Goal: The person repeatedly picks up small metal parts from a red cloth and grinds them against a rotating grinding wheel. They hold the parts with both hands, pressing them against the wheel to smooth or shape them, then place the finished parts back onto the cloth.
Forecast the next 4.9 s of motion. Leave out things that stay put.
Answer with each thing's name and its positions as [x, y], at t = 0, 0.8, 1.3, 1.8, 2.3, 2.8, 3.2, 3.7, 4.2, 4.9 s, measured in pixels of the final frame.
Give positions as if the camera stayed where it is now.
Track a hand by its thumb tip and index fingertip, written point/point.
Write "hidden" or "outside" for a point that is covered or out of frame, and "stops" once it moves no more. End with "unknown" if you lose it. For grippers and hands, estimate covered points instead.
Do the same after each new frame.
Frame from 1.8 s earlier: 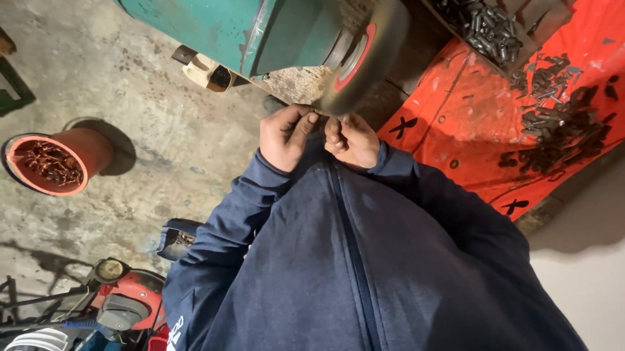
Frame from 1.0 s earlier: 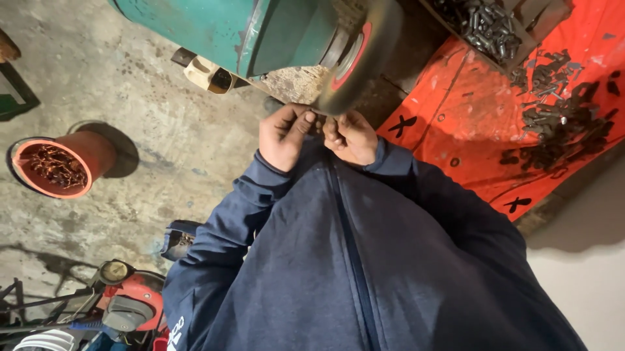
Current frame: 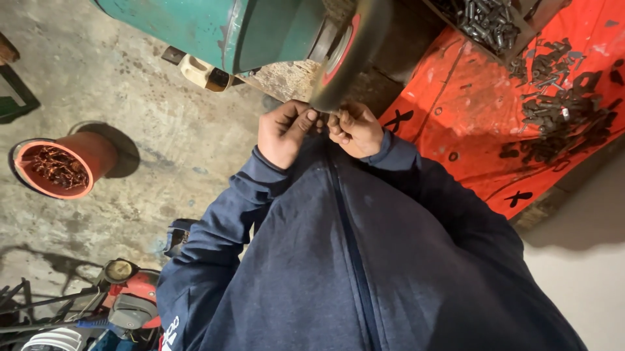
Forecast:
right hand: [348, 113]/[339, 116] [343, 115]/[342, 118] [348, 113]/[340, 112] [335, 117]/[334, 114] [337, 111]/[326, 127] [339, 116]/[330, 132] [348, 112]/[340, 130] [343, 116]/[337, 129] [338, 117]/[331, 129] [344, 114]/[337, 126]

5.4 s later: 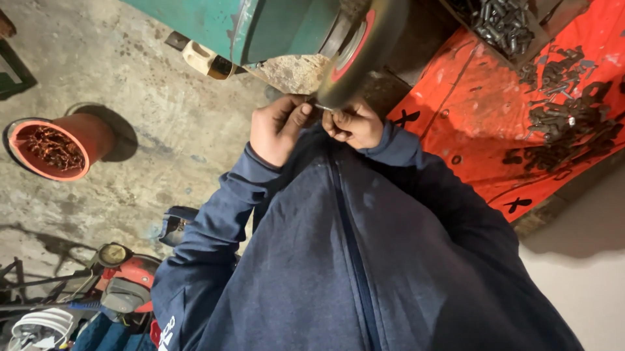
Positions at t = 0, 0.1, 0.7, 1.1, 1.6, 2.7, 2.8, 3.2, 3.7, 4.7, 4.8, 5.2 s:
left hand: [308, 106]/[312, 105] [311, 110]/[313, 109] [308, 108]/[312, 107] [312, 107]/[313, 112] [320, 109]/[320, 117] [319, 111]/[316, 121] [314, 110]/[316, 117] [312, 109]/[317, 112] [314, 108]/[312, 108] [322, 108]/[320, 117] [320, 106]/[320, 114] [313, 107]/[316, 114]
right hand: [340, 112]/[332, 125] [345, 113]/[332, 118] [342, 107]/[332, 126] [346, 107]/[337, 126] [355, 104]/[346, 126] [353, 107]/[334, 108] [349, 108]/[335, 115] [347, 110]/[344, 117] [350, 100]/[337, 124] [358, 99]/[353, 121] [357, 98]/[352, 121] [348, 106]/[342, 123]

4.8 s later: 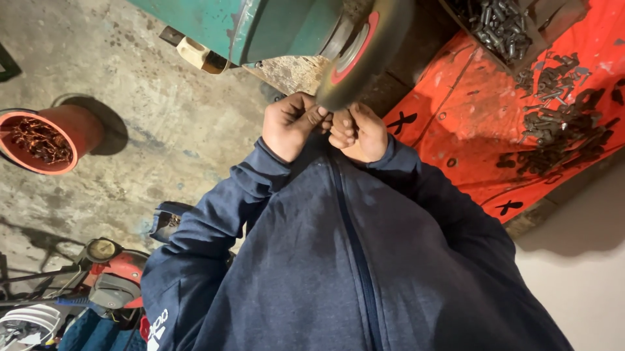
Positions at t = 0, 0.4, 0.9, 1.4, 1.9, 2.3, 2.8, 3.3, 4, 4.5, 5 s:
left hand: [322, 108]/[322, 115] [315, 108]/[317, 115] [317, 108]/[318, 114] [320, 109]/[321, 116] [315, 106]/[317, 108] [323, 117]/[321, 116] [326, 112]/[323, 114] [312, 108]/[314, 111] [321, 121]/[316, 119] [324, 111]/[324, 105] [326, 108]/[321, 106]
right hand: [358, 101]/[352, 124] [349, 108]/[342, 125] [353, 111]/[344, 126] [354, 106]/[346, 118] [347, 111]/[342, 117] [352, 121]/[341, 127] [359, 106]/[354, 119] [345, 104]/[338, 118] [332, 124]/[335, 110] [334, 112]/[329, 119] [335, 105]/[322, 110]

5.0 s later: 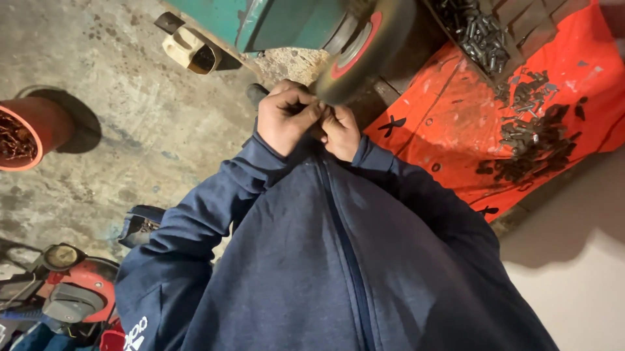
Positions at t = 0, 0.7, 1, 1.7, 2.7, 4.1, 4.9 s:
small steel bolt: [324, 103] [319, 120] [328, 116] [326, 112] [328, 111] [328, 110] [324, 107]
left hand: [319, 107]/[313, 105] [312, 122]/[317, 115] [315, 120]/[318, 117] [321, 115]/[320, 116] [320, 110]/[319, 110] [322, 110]/[317, 113] [318, 111]/[321, 111]
right hand: [326, 105]/[312, 111] [320, 123]/[323, 111] [325, 118]/[332, 109] [334, 110]/[336, 105] [337, 108]/[329, 119] [336, 103]/[349, 120] [319, 114]/[322, 122]

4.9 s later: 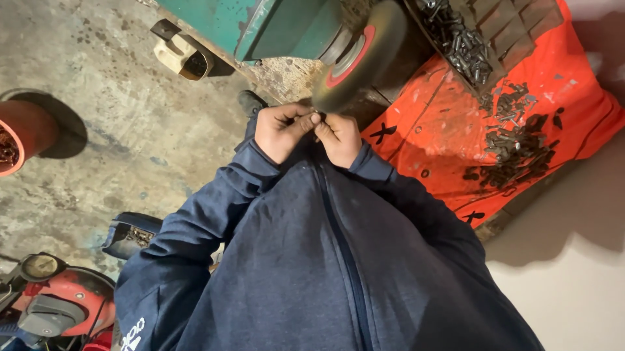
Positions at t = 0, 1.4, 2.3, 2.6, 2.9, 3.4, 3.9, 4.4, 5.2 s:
small steel bolt: [320, 114] [322, 125] [212, 102] hidden hidden hidden hidden hidden hidden
small rusty bolt: hidden hidden hidden hidden hidden hidden hidden [466, 118] [294, 128]
left hand: [315, 118]/[318, 117] [319, 136]/[321, 131] [217, 107]/[207, 102] [217, 104]/[212, 102] [237, 102]/[233, 105] [244, 106]/[241, 108] [234, 117]/[234, 114] [239, 119]/[234, 116] [283, 134]/[281, 126]
right hand: [315, 121]/[318, 128] [320, 129]/[314, 129] [326, 137]/[324, 130] [322, 132]/[320, 124] [339, 126]/[341, 117] [433, 141]/[433, 136] [473, 131]/[475, 128] [461, 123]/[468, 123] [300, 136]/[307, 124]

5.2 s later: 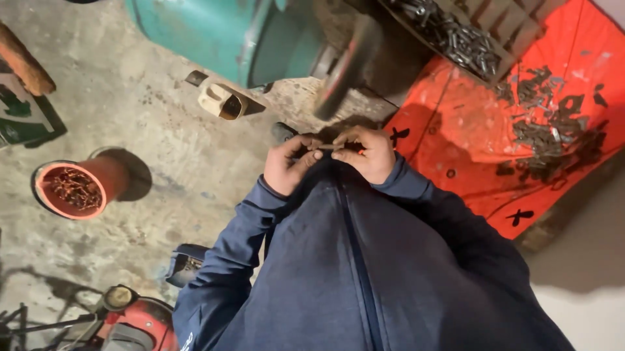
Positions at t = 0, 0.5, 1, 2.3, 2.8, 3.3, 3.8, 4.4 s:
small rusty bolt: [328, 147] [323, 139] [321, 130] [326, 132] [320, 135] [319, 131] [325, 132] [330, 135]
left hand: [319, 153]/[317, 147] [308, 145]/[306, 140] [313, 132]/[317, 135] [317, 132]/[320, 139] [311, 138]/[311, 139] [313, 133]/[312, 137] [317, 132]/[316, 135] [323, 134]/[320, 141]
right hand: [335, 153]/[340, 143] [335, 144]/[323, 143] [340, 134]/[335, 145] [348, 133]/[342, 139] [339, 140]/[334, 141] [341, 131]/[333, 148] [345, 131]/[339, 148] [352, 127]/[347, 148]

